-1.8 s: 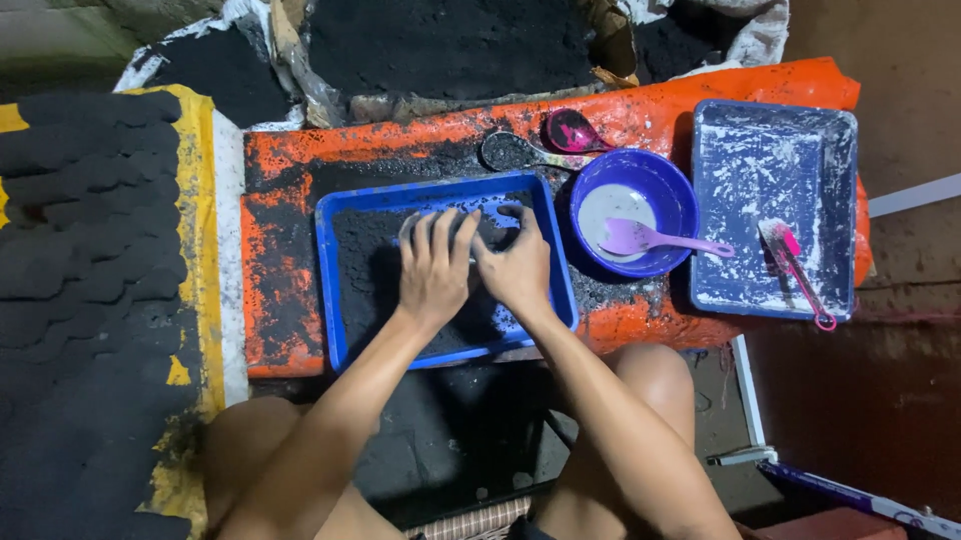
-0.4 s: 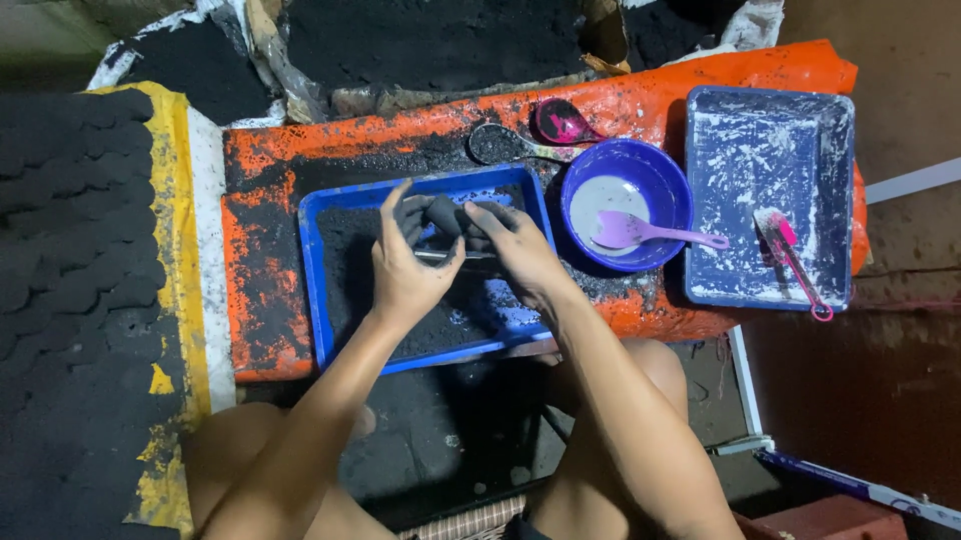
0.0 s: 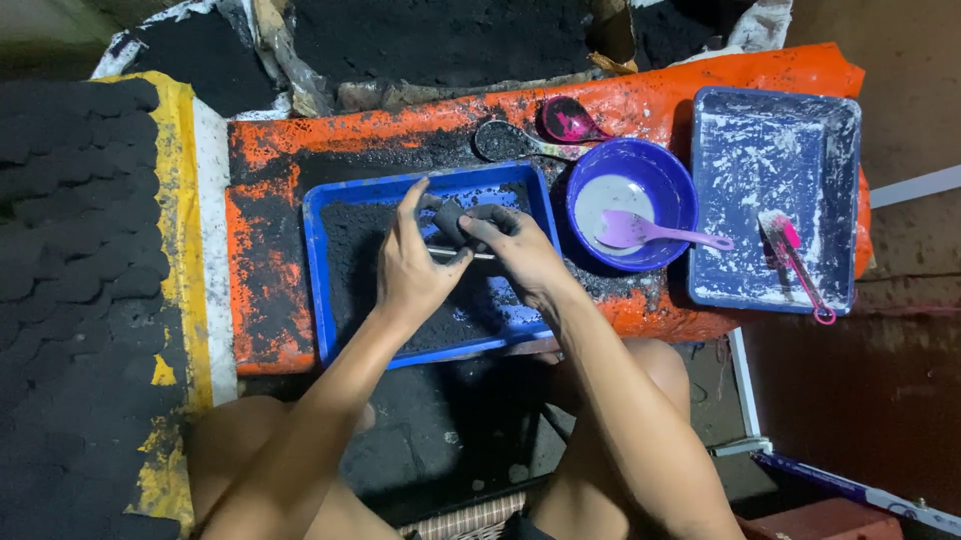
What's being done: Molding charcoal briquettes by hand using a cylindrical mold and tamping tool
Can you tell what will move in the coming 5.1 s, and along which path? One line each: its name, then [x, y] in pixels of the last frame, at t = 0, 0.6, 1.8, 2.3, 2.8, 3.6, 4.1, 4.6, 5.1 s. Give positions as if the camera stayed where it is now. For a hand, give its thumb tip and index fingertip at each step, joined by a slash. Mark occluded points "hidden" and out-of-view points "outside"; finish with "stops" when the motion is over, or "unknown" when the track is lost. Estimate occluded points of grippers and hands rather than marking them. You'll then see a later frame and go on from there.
metal cylindrical mold tube: [458, 253] [461, 262] [446, 271] [450, 267] [450, 268] [439, 262] [435, 231] [396, 233] [379, 242]
black tamping rod: hidden hidden [498, 275] [503, 271] [503, 271] [486, 260] [488, 226] [478, 230] [469, 234]
black cylindrical charcoal briquette: [452, 222] [414, 215] outside outside outside outside hidden hidden hidden
left hand: [464, 250]/[423, 178] [435, 230]/[386, 182] outside outside outside [421, 306]/[433, 256] [430, 253]/[440, 213] [390, 254]/[401, 228] [386, 262]/[395, 238]
right hand: [464, 214]/[462, 213] [484, 239]/[499, 215] [490, 293]/[502, 265] [491, 290]/[504, 245] [490, 290]/[504, 246] [489, 286]/[488, 243] [484, 233]/[487, 221] [511, 227]/[510, 224] [503, 231]/[500, 220]

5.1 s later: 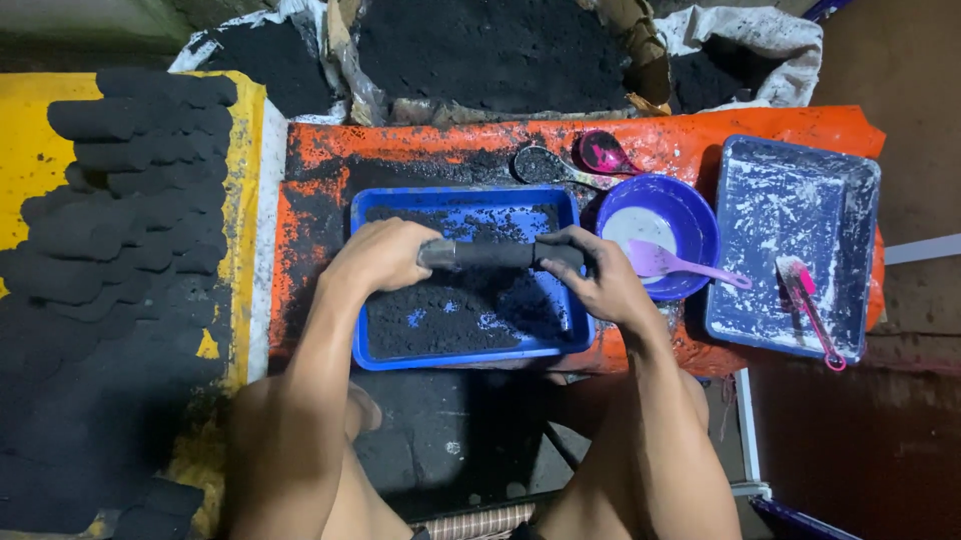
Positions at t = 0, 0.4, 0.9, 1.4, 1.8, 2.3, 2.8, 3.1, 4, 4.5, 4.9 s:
metal cylindrical mold tube: [426, 255] [429, 237] [422, 236] [412, 253] [421, 237] [418, 254] [430, 243] [427, 247] [453, 272] stops
black tamping rod: [514, 256] [514, 243] [509, 242] [507, 249] [506, 239] [507, 250] [515, 241] [510, 244] [496, 209] [458, 226] [450, 247]
left hand: [430, 274]/[438, 252] [414, 247]/[436, 219] [414, 252]/[429, 231] [419, 276]/[428, 262] [411, 252]/[426, 231] [418, 281]/[424, 271] [423, 266]/[436, 242] [422, 268]/[432, 248] [531, 252]/[499, 236] [469, 202]/[475, 219] [423, 180]/[445, 211]
right hand: [546, 257]/[544, 246] [553, 232]/[548, 255] [553, 226]/[551, 260] [545, 242]/[544, 240] [558, 216]/[552, 242] [550, 234]/[549, 245] [557, 231]/[554, 230] [559, 223]/[555, 246] [525, 236]/[519, 239] [480, 273]/[465, 269] [464, 286]/[460, 280]

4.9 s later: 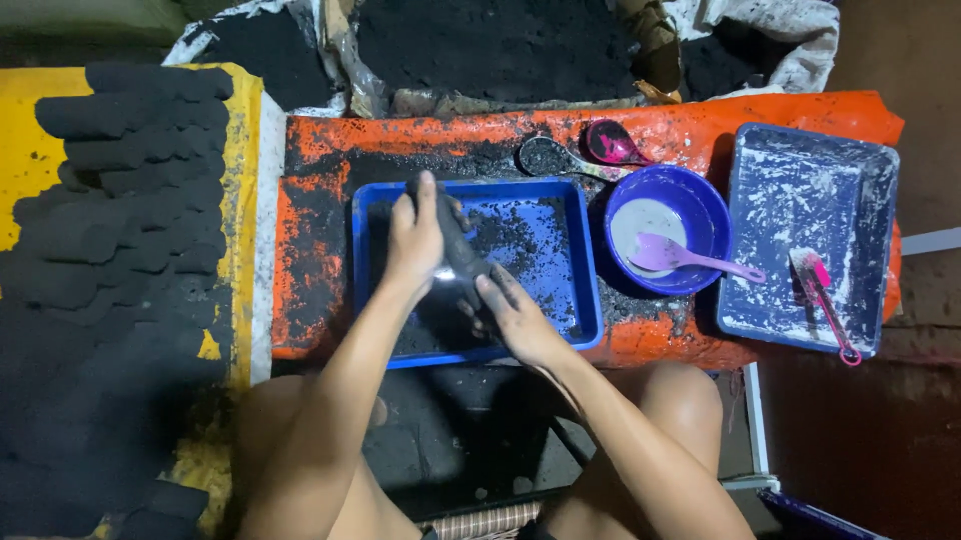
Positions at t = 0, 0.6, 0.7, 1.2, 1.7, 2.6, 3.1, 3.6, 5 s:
metal cylindrical mold tube: [447, 274] [447, 274] [447, 274] [447, 274] [447, 274] [483, 256] [458, 263] [441, 285] [448, 261]
black tamping rod: [455, 240] [487, 239] [489, 235] [483, 236] [490, 228] [520, 233] stops
left hand: [426, 171]/[450, 203] [418, 181]/[426, 213] [466, 182]/[448, 168] [430, 182]/[456, 202] [446, 178]/[459, 174] [467, 267]/[470, 247] [454, 287]/[459, 262] [434, 311]/[438, 300] [432, 263]/[457, 248]
right hand: [470, 281]/[465, 274] [527, 264]/[514, 271] [526, 258]/[504, 280] [522, 253]/[515, 278] [525, 251]/[512, 266] [510, 294]/[511, 266] [512, 290]/[489, 269] [501, 308]/[459, 281] [462, 286]/[459, 268]

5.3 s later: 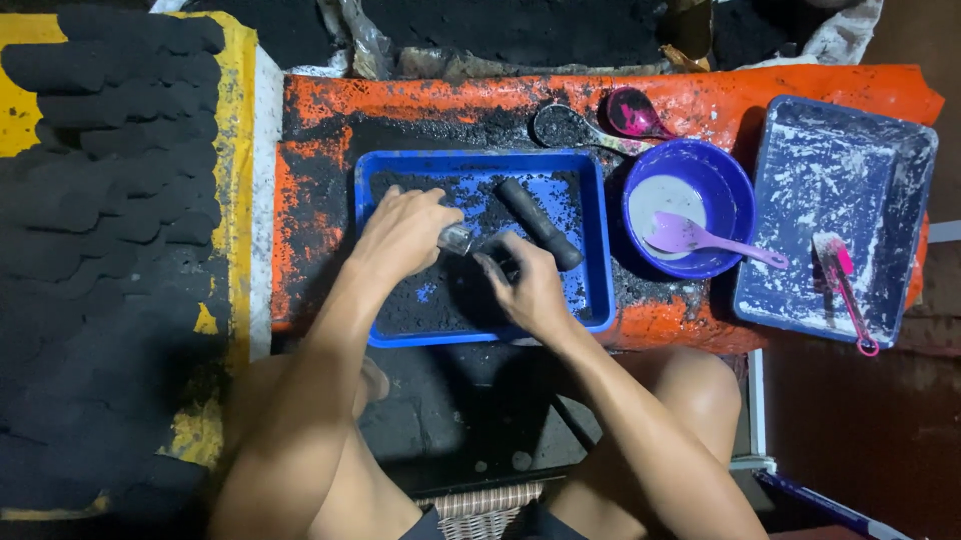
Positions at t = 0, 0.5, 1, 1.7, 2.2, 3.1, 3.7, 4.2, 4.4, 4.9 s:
metal cylindrical mold tube: [452, 239] [452, 239] [488, 224] [468, 225] [457, 248] [463, 233] [452, 233] [446, 236] [447, 237] [457, 225]
left hand: [428, 249]/[453, 227] [433, 249]/[460, 227] [476, 200]/[487, 207] [474, 252]/[467, 215] [459, 264]/[458, 254] [450, 251]/[466, 222] [455, 249]/[453, 244] [436, 245]/[434, 248] [433, 251]/[444, 239] [457, 248]/[472, 203]
right hand: [476, 256]/[479, 253] [458, 266]/[459, 256] [502, 228]/[504, 240] [495, 258]/[484, 231] [515, 274]/[478, 249] [481, 264]/[475, 243] [484, 258]/[471, 239] [492, 271]/[466, 245] [477, 276]/[457, 252] [499, 228]/[492, 233]

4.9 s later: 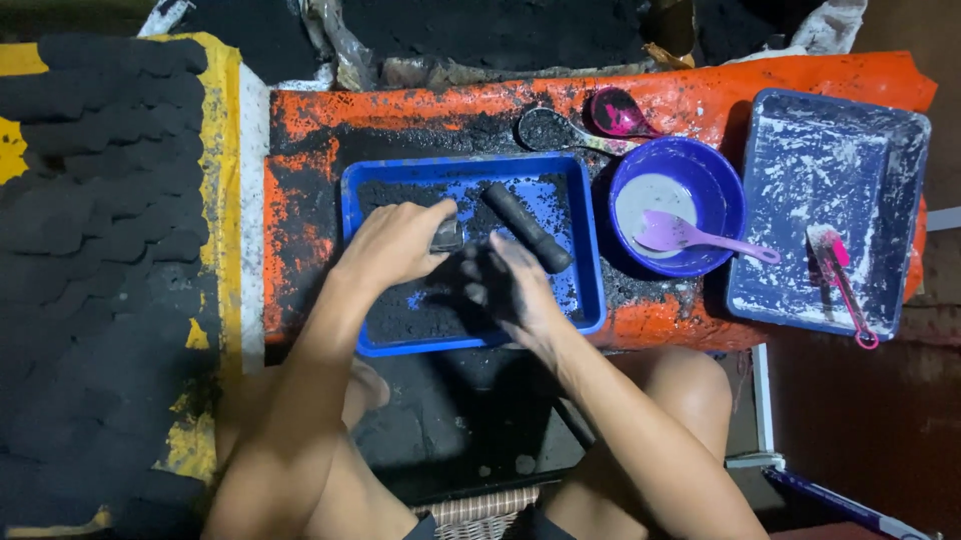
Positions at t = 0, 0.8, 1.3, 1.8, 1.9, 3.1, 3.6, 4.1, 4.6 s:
metal cylindrical mold tube: [443, 235] [438, 245] [453, 234] [450, 243] [452, 244] [478, 221] [455, 234] [449, 242] [456, 223]
left hand: [444, 258]/[457, 213] [444, 269]/[456, 227] [441, 250]/[461, 208] [450, 271]/[458, 227] [447, 266]/[458, 225] [458, 223]/[479, 203] [455, 260]/[456, 225] [443, 263]/[448, 223] [444, 238]/[453, 203]
right hand: [483, 237]/[478, 241] [461, 285]/[442, 259] [471, 256]/[471, 254] [460, 259]/[463, 255] [458, 259]/[462, 253] [489, 225]/[486, 225] [500, 255]/[472, 228] [458, 265]/[450, 253] [497, 220]/[491, 219]

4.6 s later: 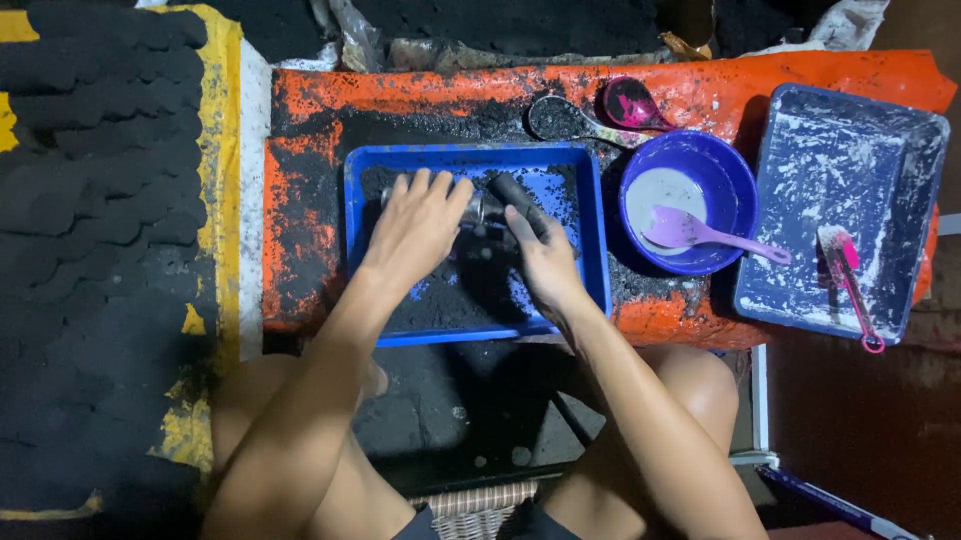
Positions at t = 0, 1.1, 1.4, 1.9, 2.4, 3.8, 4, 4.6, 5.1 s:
metal cylindrical mold tube: [463, 212] [474, 207] [468, 219] [471, 212] [497, 206] [540, 238] [526, 227] [504, 232] [492, 240]
left hand: [449, 226]/[460, 191] [458, 229]/[474, 181] [457, 242]/[476, 195] [453, 233]/[471, 189] [473, 249]/[481, 176] [466, 250]/[435, 204] [463, 236]/[436, 221] [452, 226]/[441, 205] [485, 242]/[480, 212]
right hand: [507, 210]/[500, 209] [520, 211]/[511, 211] [498, 249]/[486, 222] [481, 230]/[480, 225] [480, 221]/[491, 202] [520, 258]/[545, 232] [511, 247]/[538, 222] [489, 256]/[501, 228] [473, 265]/[483, 231]

